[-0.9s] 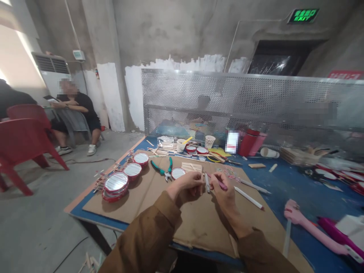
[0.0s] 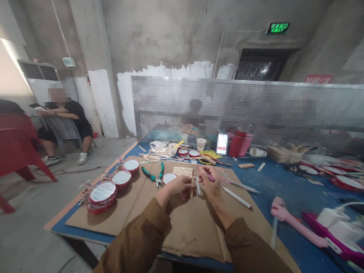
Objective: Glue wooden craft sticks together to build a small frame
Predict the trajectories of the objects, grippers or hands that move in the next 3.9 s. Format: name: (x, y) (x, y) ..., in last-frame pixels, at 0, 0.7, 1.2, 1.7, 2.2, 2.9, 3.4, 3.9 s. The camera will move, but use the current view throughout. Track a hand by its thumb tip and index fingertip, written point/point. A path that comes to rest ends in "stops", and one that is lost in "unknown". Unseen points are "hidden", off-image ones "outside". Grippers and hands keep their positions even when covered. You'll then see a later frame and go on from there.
pink pen-shaped craft tool: (209, 176) (207, 182) stops
right hand: (200, 167)/(200, 170) (199, 173)/(199, 179) stops

